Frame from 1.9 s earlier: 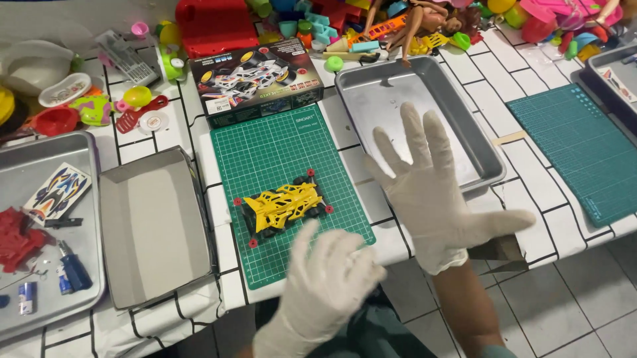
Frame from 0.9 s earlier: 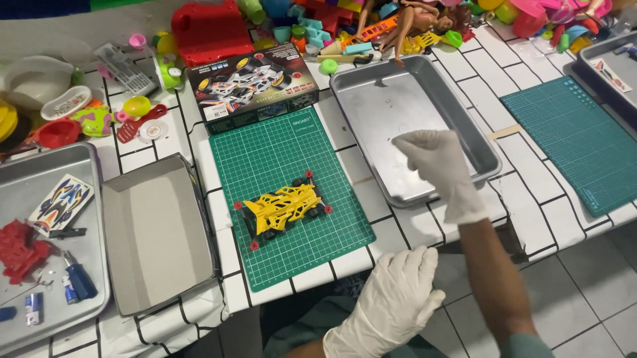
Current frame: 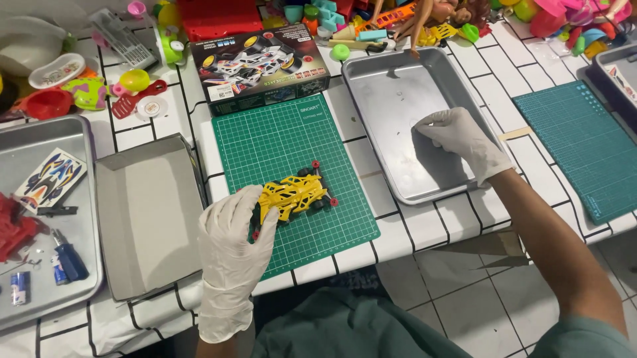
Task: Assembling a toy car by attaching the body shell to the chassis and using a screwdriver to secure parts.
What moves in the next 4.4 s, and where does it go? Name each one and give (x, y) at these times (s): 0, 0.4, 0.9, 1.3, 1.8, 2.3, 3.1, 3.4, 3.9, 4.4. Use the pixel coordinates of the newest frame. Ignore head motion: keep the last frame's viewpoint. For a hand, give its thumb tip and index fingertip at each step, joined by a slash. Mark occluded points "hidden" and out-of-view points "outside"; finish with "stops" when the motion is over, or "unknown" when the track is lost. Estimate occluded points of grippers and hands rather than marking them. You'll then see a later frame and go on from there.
left hand: (271, 210)/(259, 189) (271, 207)/(257, 188) (295, 214)/(283, 183) (286, 231)/(288, 191) stops
right hand: (417, 126)/(415, 129) (418, 128)/(416, 133) (362, 167)/(360, 163) (320, 177)/(316, 174) (318, 181)/(313, 177) (319, 180)/(313, 177) (318, 184)/(313, 179) (316, 184)/(315, 179) (322, 184)/(313, 173) (323, 184)/(315, 180)

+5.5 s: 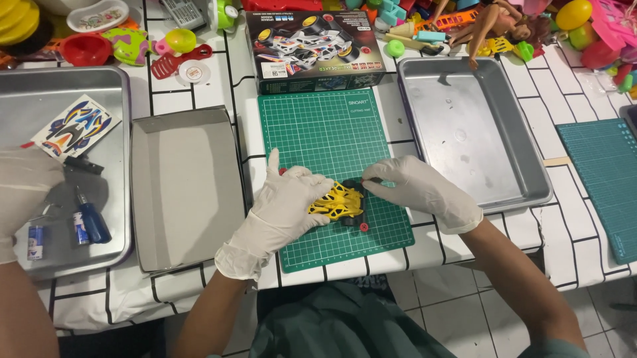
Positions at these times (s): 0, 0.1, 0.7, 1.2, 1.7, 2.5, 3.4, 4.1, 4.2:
yellow toy car: (330, 201) (331, 201) (330, 201) (331, 202) (341, 183) stops
left hand: (329, 225)/(333, 186) (328, 225)/(333, 185) (328, 225)/(332, 185) (328, 225)/(330, 185) (345, 205)/(335, 169) stops
right hand: (369, 186)/(361, 180) (368, 186)/(361, 179) (368, 182)/(366, 178) (388, 172)/(378, 165) (447, 143)/(444, 135) (386, 197)/(375, 191) (379, 200)/(374, 196) stops

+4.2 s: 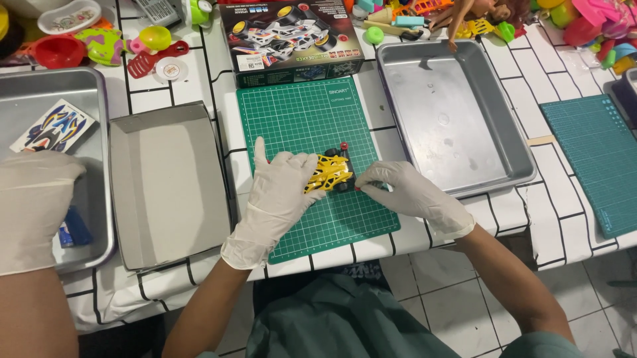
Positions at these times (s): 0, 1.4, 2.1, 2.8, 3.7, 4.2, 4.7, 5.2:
yellow toy car: (320, 174) (321, 175) (321, 174) (334, 176) (330, 166) (336, 183) (332, 194) (331, 195)
left hand: (324, 194)/(314, 159) (324, 195)/(315, 160) (323, 194)/(314, 159) (316, 190)/(328, 160) (353, 180)/(302, 139) (343, 218)/(337, 147) (337, 228)/(342, 156) (337, 229)/(341, 157)
right hand: (362, 189)/(355, 186) (362, 189)/(360, 187) (362, 189)/(365, 189) (443, 91)/(442, 85) (386, 122)/(383, 112) (372, 138)/(365, 130) (353, 154)/(343, 146) (354, 156)/(345, 148)

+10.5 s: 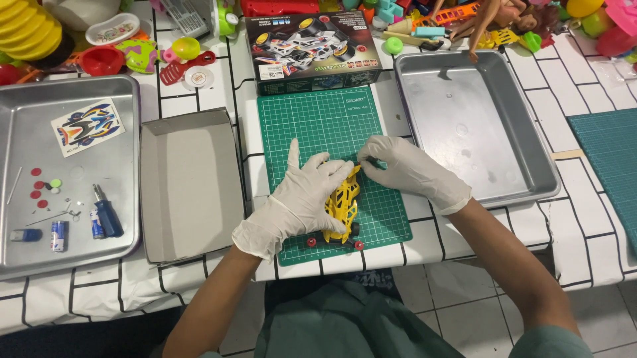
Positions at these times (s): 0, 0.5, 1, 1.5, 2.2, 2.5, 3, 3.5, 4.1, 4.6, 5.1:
yellow toy car: (341, 201) (341, 200) (342, 199) (341, 199) (344, 187) (340, 165) (328, 162) stops
blue-handled screwdriver: (107, 214) (107, 214) (107, 214) (107, 214) (107, 214) (107, 214) (107, 214) (107, 214) (107, 214) (103, 203) (307, 171)
left hand: (348, 233)/(354, 160) (347, 233)/(353, 162) (348, 232)/(355, 161) (349, 235)/(355, 161) (359, 220)/(345, 151) (363, 176)/(314, 124) (337, 171)/(296, 147) (378, 224)/(349, 189) (136, 212)/(128, 208) (108, 212)/(100, 216) (310, 184)/(302, 171)
right hand: (363, 164)/(363, 162) (364, 166)/(365, 165) (367, 163)/(361, 160) (362, 167)/(368, 164) (393, 188)/(388, 176) (371, 198)/(374, 169) (351, 182)/(346, 152) (352, 163)/(329, 147) (376, 174)/(360, 148) (377, 171)/(363, 150) (374, 166)/(378, 147)

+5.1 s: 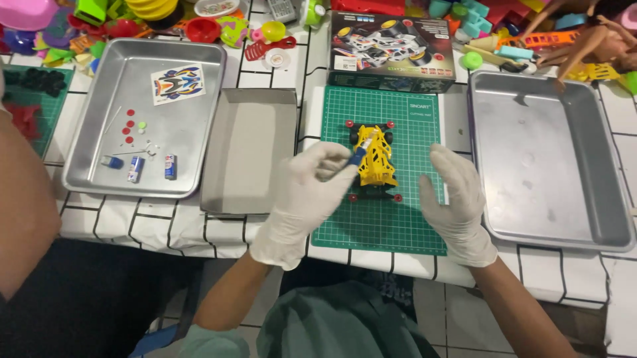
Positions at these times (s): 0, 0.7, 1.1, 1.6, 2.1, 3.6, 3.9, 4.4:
blue-handled screwdriver: (358, 155) (436, 97) (429, 93) (424, 93) (420, 95) (372, 93) (365, 98) (364, 100)
left hand: (357, 169)/(353, 155) (392, 159)/(375, 142) (380, 172)/(364, 135) (380, 178)/(370, 137) (379, 177)/(370, 137) (379, 169)/(361, 147) stops
right hand: (422, 170)/(431, 150) (430, 105)/(469, 72) (422, 102)/(451, 66) (421, 105)/(442, 69) (418, 106)/(437, 70) (368, 106)/(378, 67) (363, 110)/(370, 74) (364, 112)/(369, 76)

